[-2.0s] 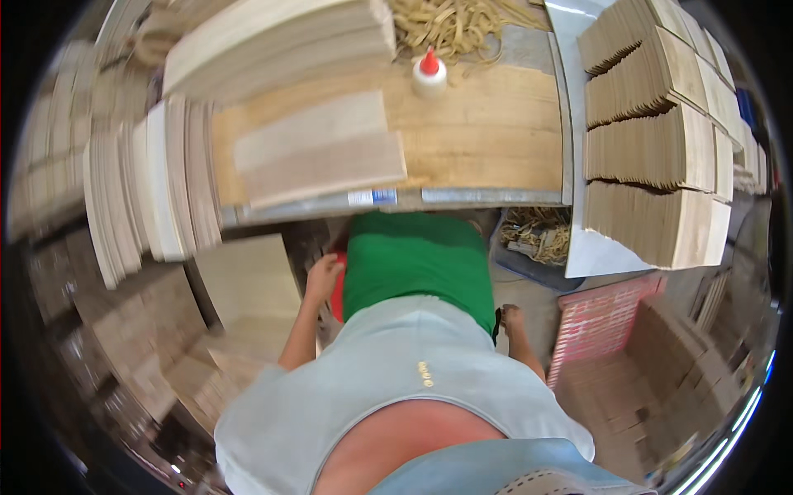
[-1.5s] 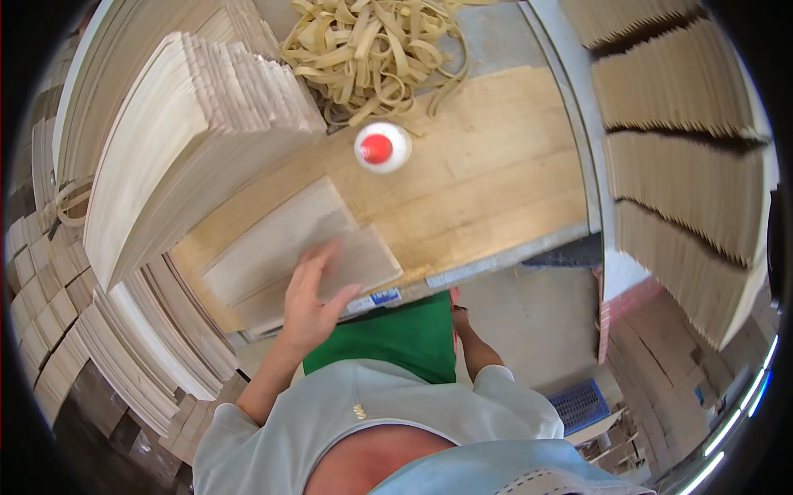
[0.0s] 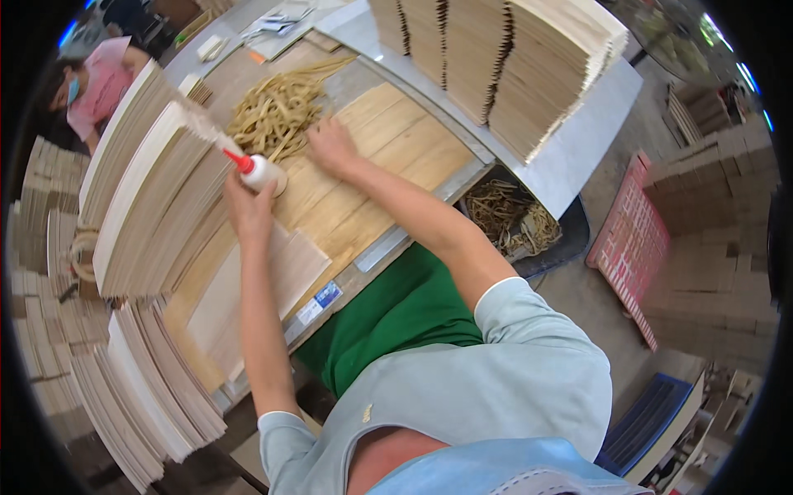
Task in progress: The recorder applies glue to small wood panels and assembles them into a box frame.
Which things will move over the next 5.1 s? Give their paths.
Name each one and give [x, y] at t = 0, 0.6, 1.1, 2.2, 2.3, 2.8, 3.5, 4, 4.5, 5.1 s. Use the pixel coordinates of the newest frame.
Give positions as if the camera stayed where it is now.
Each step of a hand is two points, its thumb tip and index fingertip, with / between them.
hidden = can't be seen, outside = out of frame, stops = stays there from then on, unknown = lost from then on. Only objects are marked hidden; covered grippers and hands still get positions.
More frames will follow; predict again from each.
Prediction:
stack of small wood panels: [564, 56] [564, 56] hidden [550, 67] [550, 66] [566, 65] [484, 94] [392, 259] [365, 190] [364, 176]
left hand: [272, 179]/[244, 165] [525, 79]/[569, 21] [503, 19]/outside [548, 18]/[543, 38] [549, 17]/[541, 36] [573, 23]/[535, 20] [478, 143]/[436, 67] [388, 306]/[403, 306] [387, 229]/[398, 211] [394, 234]/[422, 216]
right hand: [309, 148]/[311, 137] [607, 118]/[594, 100] [601, 91]/[590, 77] [604, 58]/[583, 57] [604, 58]/[583, 57] [611, 63]/[590, 53] [586, 137]/[548, 112] [417, 188]/[377, 219] [430, 154]/[402, 173] [400, 154]/[372, 162]

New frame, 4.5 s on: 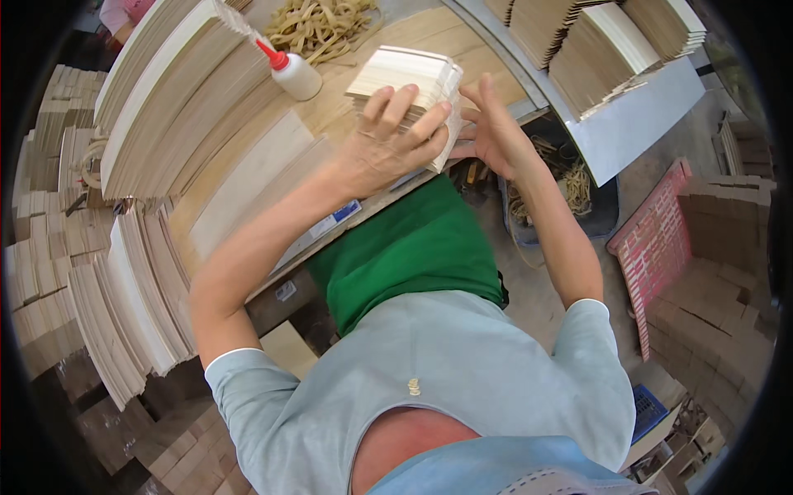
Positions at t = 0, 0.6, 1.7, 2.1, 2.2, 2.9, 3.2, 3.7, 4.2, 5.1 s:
stack of small wood panels: [406, 101] [408, 87] [395, 101] [343, 147] [338, 155] [357, 150] [360, 126] [392, 92] [365, 51] [370, 46]
left hand: [424, 146]/[441, 128] [430, 153]/[465, 139] [392, 105]/[352, 87] [330, 167]/[315, 134] [322, 177]/[310, 143] [312, 171]/[326, 146] [332, 146]/[334, 123] [403, 109]/[353, 85] [371, 52]/[340, 69] [390, 56]/[341, 67]
right hand: [486, 77]/[448, 95] [453, 71]/[418, 76] [407, 86]/[410, 78] [357, 77]/[357, 48] [344, 72]/[343, 49] [341, 56]/[337, 48] [387, 80]/[393, 73] [407, 99]/[411, 88] [370, 33]/[380, 43] [390, 24]/[394, 34]

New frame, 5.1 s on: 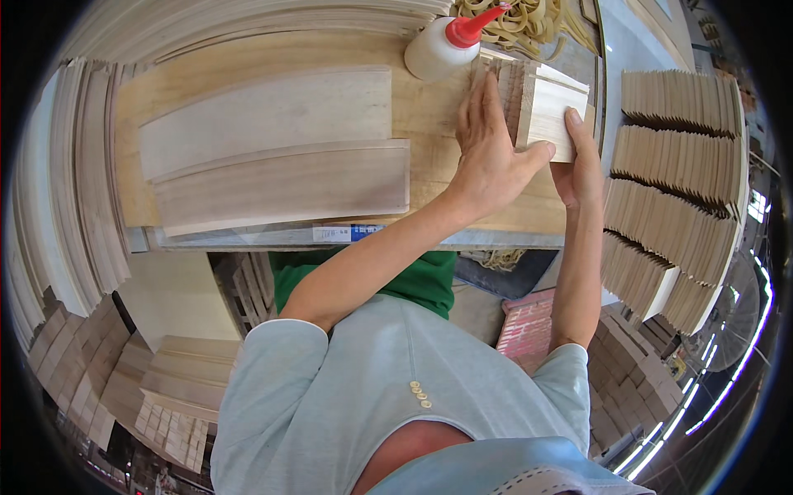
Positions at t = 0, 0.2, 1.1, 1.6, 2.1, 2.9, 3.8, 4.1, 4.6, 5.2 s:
stack of small wood panels: [539, 109] [537, 107] [536, 119] [542, 139] [544, 147] [535, 159] [531, 174] [535, 178] [533, 184] [521, 193]
left hand: [549, 151]/[485, 79] [547, 152]/[483, 80] [543, 158]/[481, 93] [543, 180]/[487, 110] [538, 187]/[487, 113] [527, 197]/[479, 123] [519, 206]/[479, 134] [519, 208]/[482, 134] [516, 215]/[480, 140] [505, 217]/[479, 150]
right hand: [572, 109]/[551, 99] [571, 109]/[552, 99] [570, 122]/[548, 114] [572, 147]/[554, 134] [569, 157]/[555, 140] [558, 166]/[543, 149] [550, 178]/[541, 158] [552, 181]/[542, 162] [549, 188]/[540, 168] [537, 195]/[533, 174]

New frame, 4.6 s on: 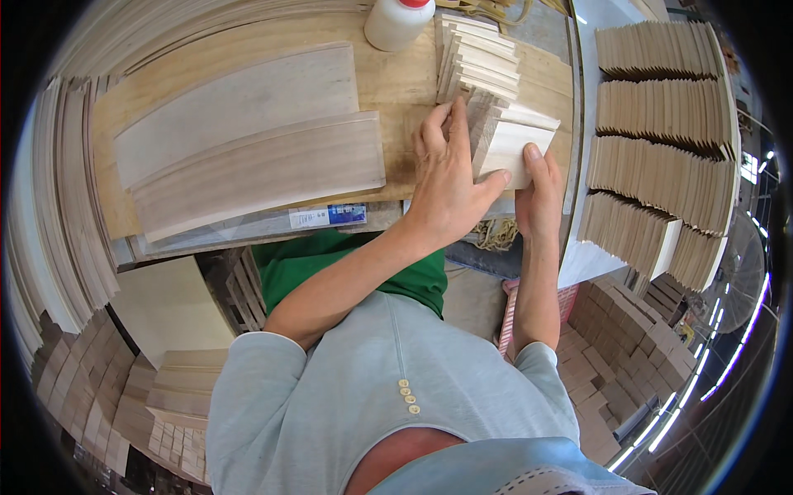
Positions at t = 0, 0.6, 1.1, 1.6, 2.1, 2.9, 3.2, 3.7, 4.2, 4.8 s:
stack of small wood panels: [514, 144] [503, 155] [496, 166] [495, 167] [565, 160] [542, 201] [535, 203] [532, 218] [522, 218] [519, 207]
small grooved wood panel: hidden hidden hidden hidden [471, 149] [471, 149] [480, 151] [485, 164] [456, 161] [474, 160]
left hand: [499, 177]/[451, 104] [489, 181]/[452, 115] [480, 194]/[447, 128] [477, 193]/[454, 133] [538, 204]/[532, 131] [517, 242]/[528, 182] [466, 177]/[501, 129] [473, 165]/[504, 138] [430, 169]/[418, 137] [434, 168]/[414, 137]
right hand: [531, 146]/[521, 129] [519, 154]/[513, 136] [508, 170]/[511, 150] [507, 170]/[511, 149] [574, 171]/[574, 151] [556, 210]/[556, 187] [559, 218]/[554, 197] [553, 233]/[549, 210] [545, 230]/[540, 210] [544, 220]/[533, 199]

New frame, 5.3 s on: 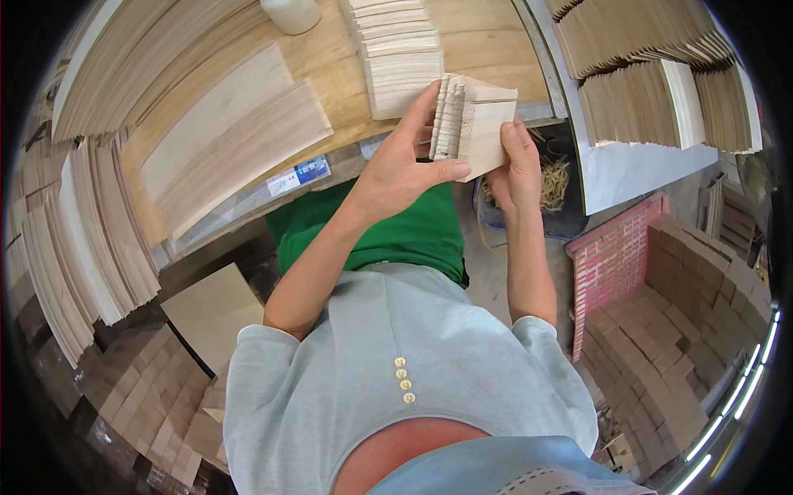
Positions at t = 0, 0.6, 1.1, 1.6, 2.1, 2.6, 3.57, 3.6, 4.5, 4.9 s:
stack of small wood panels: [473, 126] [471, 130] [481, 150] [510, 131] [497, 126] [488, 115] [457, 105] [457, 108] [492, 106] [483, 112]
small grooved wood panel: hidden hidden [434, 137] [409, 98] [406, 90] [406, 90] [406, 90] [406, 90] [406, 90] hidden
left hand: [469, 171]/[438, 87] [443, 154]/[423, 122] [404, 151]/[392, 134] [388, 105]/[374, 95] [401, 116]/[372, 94] [469, 132]/[469, 97] [417, 105]/[429, 66] [417, 105]/[431, 67] [468, 127]/[472, 93] [450, 94]/[453, 76]
right hand: [509, 123]/[495, 107] [492, 140]/[497, 117] [504, 145]/[489, 130] [546, 140]/[528, 125] [538, 132]/[515, 116] [529, 117]/[510, 103] [541, 124]/[532, 108] [539, 129]/[527, 115] [529, 138]/[517, 116] [552, 130]/[538, 109]

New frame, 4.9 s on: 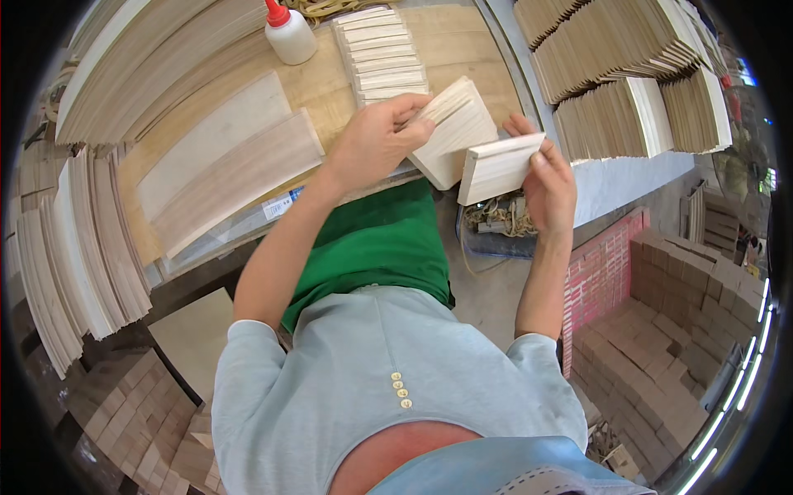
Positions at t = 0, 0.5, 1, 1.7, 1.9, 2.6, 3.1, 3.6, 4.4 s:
stack of small wood panels: [465, 140] [477, 127] [477, 20] [466, 12] [465, 16] [464, 22] [459, 23] [463, 22] [469, 35]
left hand: [435, 123]/[438, 107] [473, 145]/[439, 89] [482, 39]/[437, 15] [491, 30]/[434, 14] [489, 37]/[436, 22] [486, 45]/[436, 26] [478, 45]/[426, 28] [487, 48]/[432, 27] [488, 65]/[442, 38]
right hand: [528, 153]/[515, 134] [514, 123]/[509, 108] [489, 19]/[486, 18] [478, 13]/[480, 14] [475, 18]/[479, 19] [475, 25]/[480, 25] [469, 26]/[474, 24] [474, 26]/[477, 25] [485, 37]/[487, 30]

